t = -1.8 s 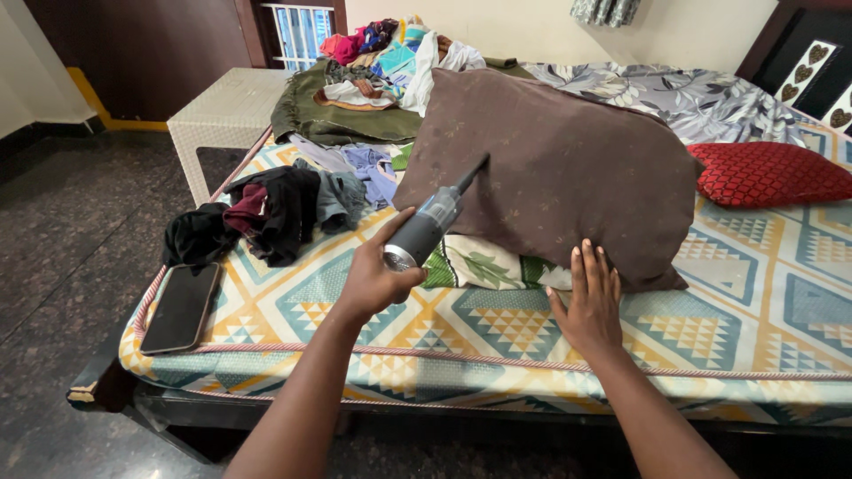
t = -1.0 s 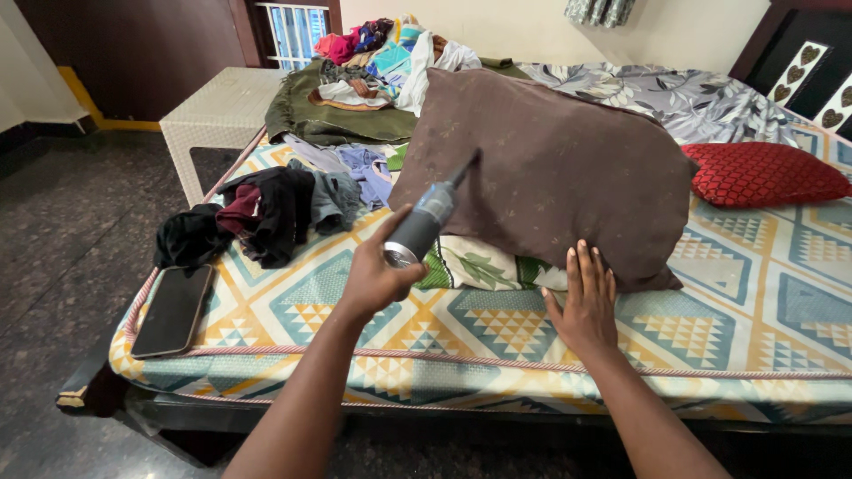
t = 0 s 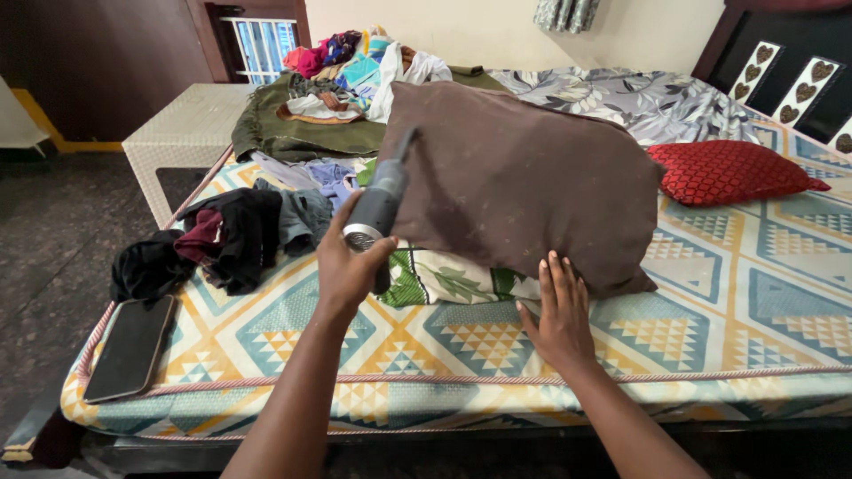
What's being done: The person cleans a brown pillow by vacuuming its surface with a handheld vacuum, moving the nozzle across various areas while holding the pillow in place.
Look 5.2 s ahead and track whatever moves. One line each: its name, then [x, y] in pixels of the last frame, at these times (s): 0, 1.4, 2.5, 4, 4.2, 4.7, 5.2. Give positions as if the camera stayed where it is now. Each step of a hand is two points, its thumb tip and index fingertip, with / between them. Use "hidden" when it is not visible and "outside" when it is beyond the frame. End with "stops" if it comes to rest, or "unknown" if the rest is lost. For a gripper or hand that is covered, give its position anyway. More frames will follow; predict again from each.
grey handheld vacuum: [378, 204] [540, 216] [523, 114] [563, 122] [563, 132] [585, 133] [559, 135]
left hand: [395, 244]/[363, 192] [507, 246]/[470, 188] [458, 255]/[433, 201] stops
right hand: [520, 305]/[545, 261] [531, 250]/[530, 237] [509, 153]/[517, 153] [552, 165]/[560, 162] [556, 171]/[565, 165] [572, 176]/[578, 175] [550, 177]/[557, 168]

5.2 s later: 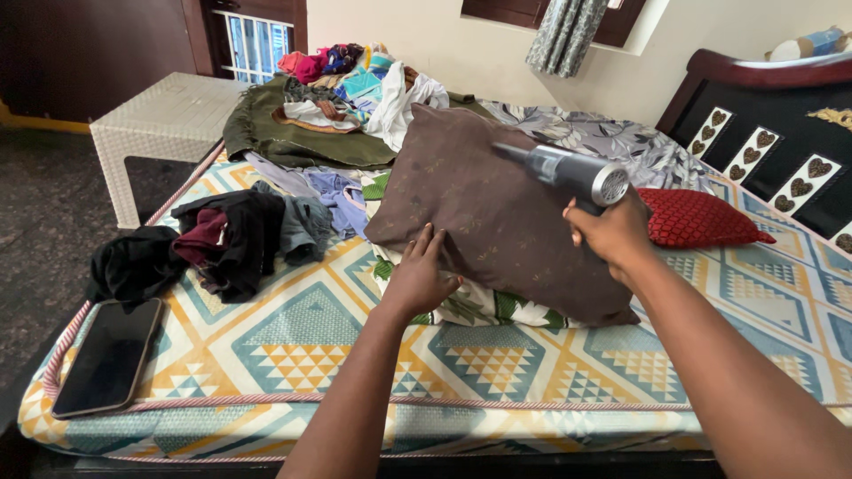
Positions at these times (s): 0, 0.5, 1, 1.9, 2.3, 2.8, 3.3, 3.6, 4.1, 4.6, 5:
grey handheld vacuum: [578, 174] [553, 157] [539, 159] [575, 183] [583, 181] [596, 186] [565, 198] [502, 207] [453, 182] [458, 167] [487, 177]
left hand: [459, 283]/[439, 227] [460, 283]/[439, 226] [459, 283]/[439, 226] [459, 285]/[437, 227] [457, 285]/[437, 227] [456, 284]/[436, 226] [473, 265]/[445, 214] [525, 246]/[477, 204] [453, 211]/[434, 190] [465, 200]/[451, 181] [488, 215]/[470, 201]
right hand: [566, 212]/[573, 205] [538, 197]/[543, 196] [525, 195]/[530, 194] [559, 224]/[564, 219] [570, 221]/[575, 209] [582, 225]/[588, 219] [557, 237]/[565, 231] [488, 258]/[512, 230] [531, 281]/[555, 236] [535, 305]/[552, 260] [532, 313]/[550, 264]

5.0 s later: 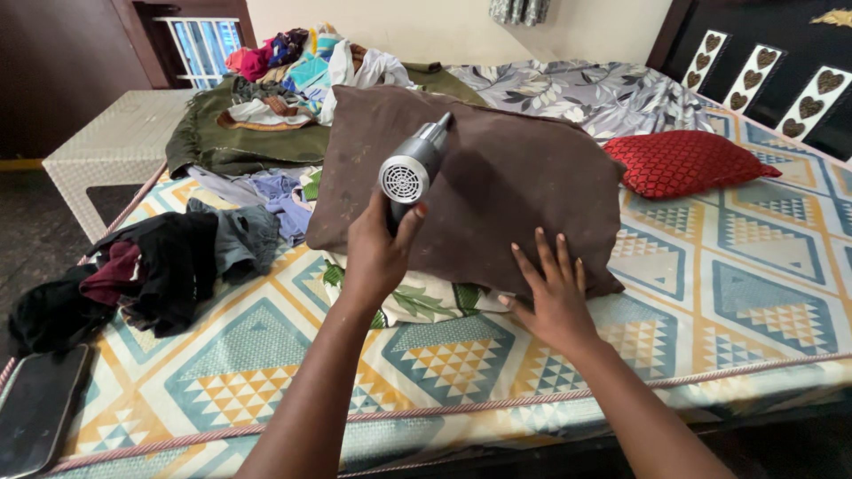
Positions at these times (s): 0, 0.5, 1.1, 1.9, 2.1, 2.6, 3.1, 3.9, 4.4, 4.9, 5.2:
grey handheld vacuum: [414, 164] [412, 159] [413, 153] [387, 156] [359, 145] [365, 148] [366, 148] [378, 153] [381, 157] [378, 156] [368, 155]
left hand: [421, 208]/[402, 194] [427, 210]/[404, 186] [423, 205]/[405, 186] [391, 204]/[385, 188] [376, 198]/[363, 186] [383, 200]/[356, 169] [379, 201]/[361, 179] [393, 205]/[377, 190] [395, 207]/[383, 199] [392, 204]/[380, 189] [386, 203]/[363, 185]
right hand: [503, 301]/[515, 245] [490, 305]/[517, 254] [489, 311]/[515, 264] stops

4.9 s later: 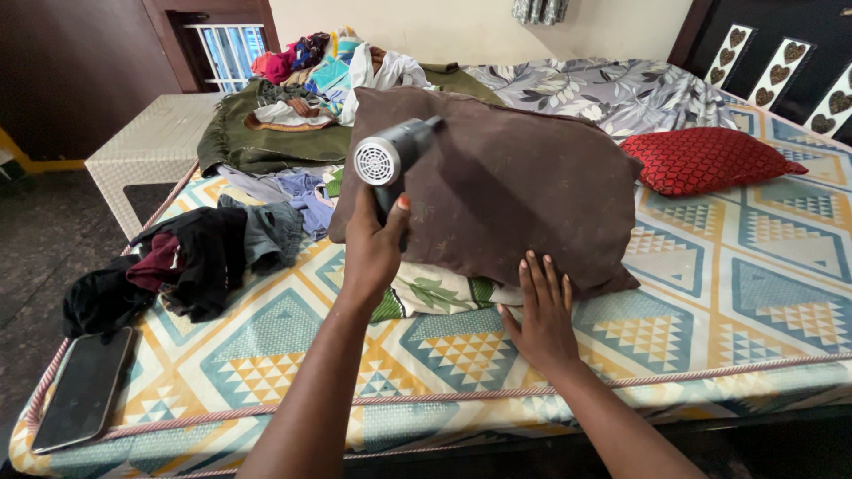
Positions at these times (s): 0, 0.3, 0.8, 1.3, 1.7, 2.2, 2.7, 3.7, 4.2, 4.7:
grey handheld vacuum: [393, 152] [383, 150] [379, 161] [464, 179] [509, 132] [516, 111] [491, 124] [491, 149] [490, 161] [531, 148]
left hand: [406, 197]/[394, 183] [400, 196]/[378, 180] [389, 212]/[371, 200] [463, 249]/[449, 203] [424, 271]/[397, 223] [431, 278]/[400, 226] stops
right hand: [501, 306]/[524, 261] [501, 306]/[523, 261] [497, 292]/[520, 255] [439, 204]/[427, 214] [496, 162]/[501, 171] [499, 147]/[508, 153] [482, 163]/[492, 167] [478, 191]/[485, 197] [482, 198]/[493, 207] [514, 190]/[520, 194]

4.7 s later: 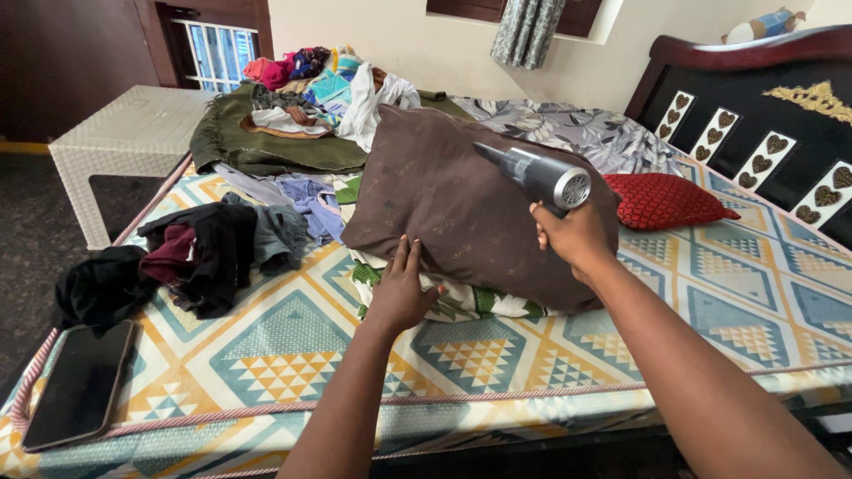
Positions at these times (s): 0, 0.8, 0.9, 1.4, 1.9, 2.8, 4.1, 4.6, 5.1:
grey handheld vacuum: [546, 177] [537, 175] [548, 178] [560, 179] [542, 164] [536, 172] [520, 174] [508, 179] [475, 174]
right hand: [528, 212]/[533, 216] [530, 211]/[536, 215] [539, 214]/[543, 214] [555, 216]/[557, 219] [538, 199]/[548, 191] [531, 205]/[548, 219] [499, 200]/[503, 213] [485, 206]/[488, 215] [456, 205]/[460, 214]

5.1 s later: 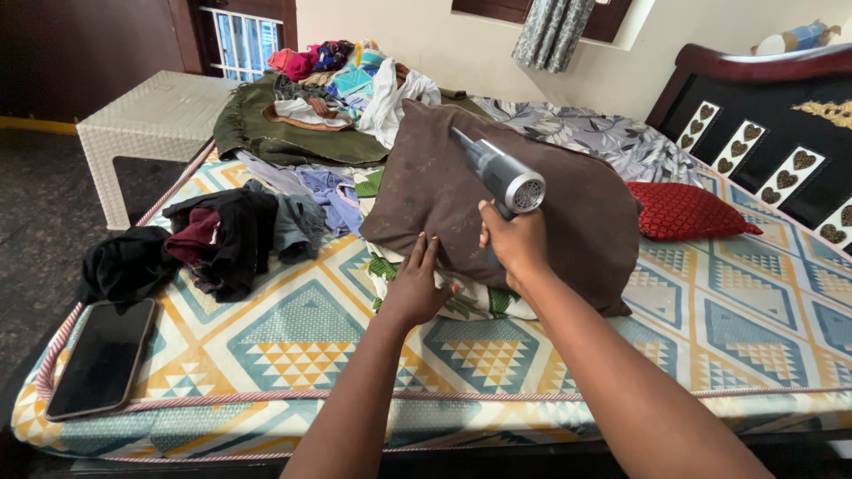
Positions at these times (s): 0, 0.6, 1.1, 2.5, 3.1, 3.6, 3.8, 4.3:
grey handheld vacuum: [503, 176] [563, 200] [498, 184] [487, 196] [559, 192] [515, 175] [520, 176] [562, 176]
right hand: [481, 206]/[485, 214] [533, 226]/[538, 235] [474, 214]/[477, 222] [466, 228]/[468, 235] [538, 227]/[544, 244] [495, 211]/[501, 215] [499, 208]/[504, 215] [537, 205]/[538, 222]

